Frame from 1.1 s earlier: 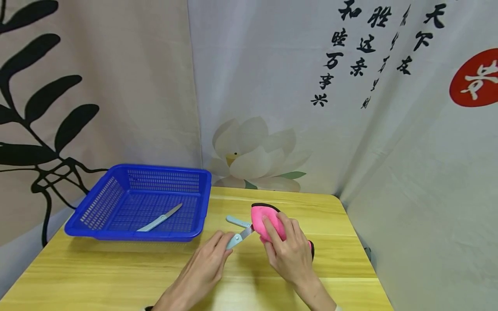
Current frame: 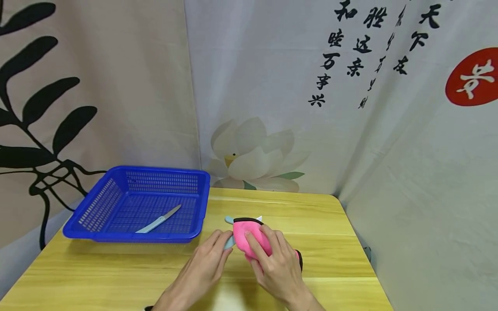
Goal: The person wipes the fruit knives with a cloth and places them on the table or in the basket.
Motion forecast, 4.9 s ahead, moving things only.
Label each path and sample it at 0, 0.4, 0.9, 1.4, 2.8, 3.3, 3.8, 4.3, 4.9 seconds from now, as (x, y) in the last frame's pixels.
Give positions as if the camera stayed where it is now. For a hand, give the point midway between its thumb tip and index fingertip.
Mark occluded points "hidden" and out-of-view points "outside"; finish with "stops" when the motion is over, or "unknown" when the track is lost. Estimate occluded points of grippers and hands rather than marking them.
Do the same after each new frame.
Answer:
pink cloth with black trim: (254, 241) (260, 235) (268, 227) (280, 222) (264, 231) (275, 224) (265, 235) (256, 243) (265, 235)
right hand: (245, 241) (249, 235) (258, 227) (268, 223) (254, 231) (265, 224) (254, 236) (245, 244) (255, 235)

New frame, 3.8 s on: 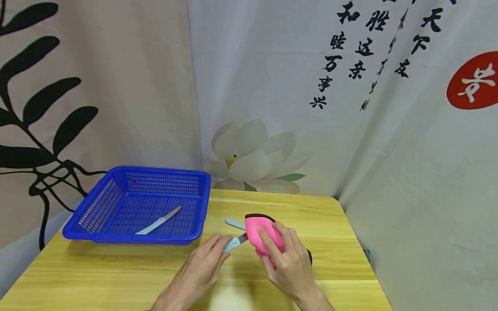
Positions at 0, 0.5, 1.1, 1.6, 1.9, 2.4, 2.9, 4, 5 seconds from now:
pink cloth with black trim: (266, 238) (258, 245) (267, 237) (283, 224) (274, 230) (255, 242) (263, 235) (291, 226) (265, 237)
fruit knife with light blue handle: (237, 241) (233, 247) (240, 244) (239, 242) (236, 239) (232, 246) (240, 241) (239, 234) (243, 251)
left hand: (227, 245) (231, 246) (230, 248) (229, 246) (227, 244) (232, 245) (231, 244) (233, 239) (240, 250)
right hand: (256, 238) (246, 246) (256, 237) (271, 225) (262, 231) (245, 244) (253, 236) (284, 227) (256, 240)

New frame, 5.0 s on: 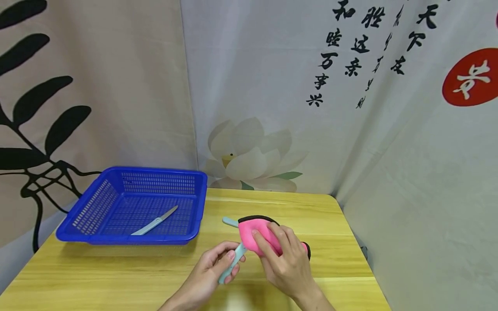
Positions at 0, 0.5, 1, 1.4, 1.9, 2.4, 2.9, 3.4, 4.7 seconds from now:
pink cloth with black trim: (261, 237) (270, 228) (267, 236) (252, 246) (259, 237) (269, 230) (263, 235) (257, 237) (269, 227)
fruit knife with light blue handle: (240, 251) (244, 246) (239, 244) (232, 264) (239, 250) (242, 249) (238, 242) (236, 248) (235, 239)
left hand: (237, 250) (236, 251) (232, 248) (234, 249) (233, 252) (233, 254) (231, 246) (234, 247) (227, 244)
right hand: (253, 240) (261, 228) (258, 238) (244, 250) (249, 240) (259, 229) (254, 237) (248, 240) (260, 229)

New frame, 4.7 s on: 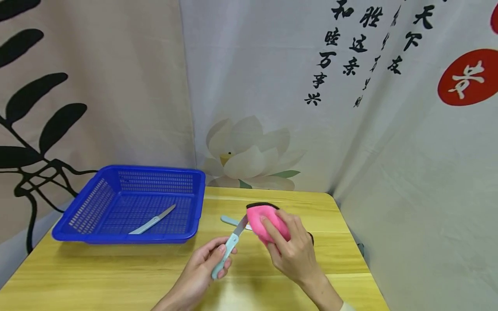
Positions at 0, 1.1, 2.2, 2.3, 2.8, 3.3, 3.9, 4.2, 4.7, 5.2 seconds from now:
pink cloth with black trim: (268, 225) (259, 230) (280, 225) (281, 227) (284, 231) (282, 233) (291, 238) (301, 242) (308, 247) (309, 249)
fruit knife with light blue handle: (234, 238) (238, 245) (190, 214) (183, 206) (156, 195) (148, 195) (150, 201) stops
left hand: (226, 242) (231, 247) (184, 215) (175, 208) (149, 198) (138, 197) (174, 184) (214, 194) (252, 218) (240, 224)
right hand: (260, 227) (250, 233) (272, 225) (273, 227) (276, 232) (274, 234) (284, 239) (294, 243) (301, 248) (303, 251)

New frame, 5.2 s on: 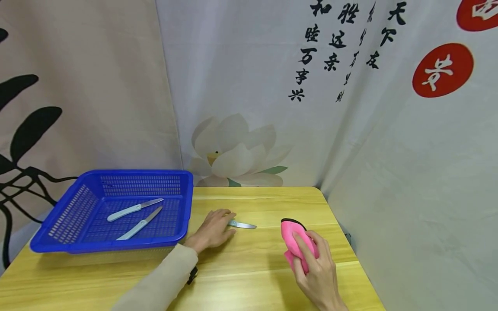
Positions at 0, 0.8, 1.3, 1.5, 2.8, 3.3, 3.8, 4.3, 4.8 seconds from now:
pink cloth with black trim: (298, 243) (292, 243) (265, 240) (251, 243) (265, 219) (254, 233) (243, 242) (250, 234) (259, 225)
fruit knife with light blue handle: (234, 224) (233, 228) (227, 233) (225, 237) (228, 244) (224, 239) (218, 248) (225, 243) (227, 242)
left hand: (230, 222) (224, 232) (220, 238) (219, 241) (222, 248) stops
right hand: (292, 245) (285, 245) (256, 241) (244, 244) (254, 220) (244, 234) (232, 244) (240, 235) (247, 226)

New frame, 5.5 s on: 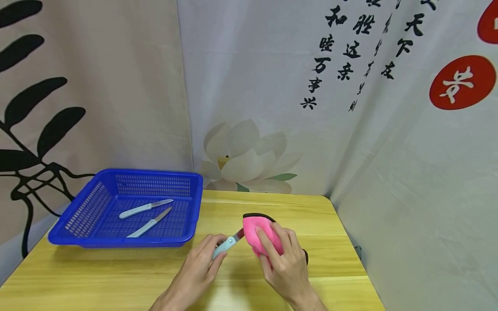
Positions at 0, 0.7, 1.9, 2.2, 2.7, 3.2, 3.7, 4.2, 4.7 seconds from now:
pink cloth with black trim: (264, 238) (249, 247) (275, 225) (282, 226) (277, 231) (249, 244) (257, 234) (268, 224) (273, 228)
fruit knife with light blue handle: (231, 241) (224, 252) (233, 248) (231, 239) (228, 232) (226, 261) (234, 247) (238, 243) (234, 236)
left hand: (223, 247) (228, 246) (225, 252) (224, 245) (222, 234) (230, 243) (232, 246) (231, 248) (225, 239)
right hand: (254, 237) (239, 249) (265, 225) (275, 225) (270, 231) (240, 248) (246, 236) (258, 224) (261, 228)

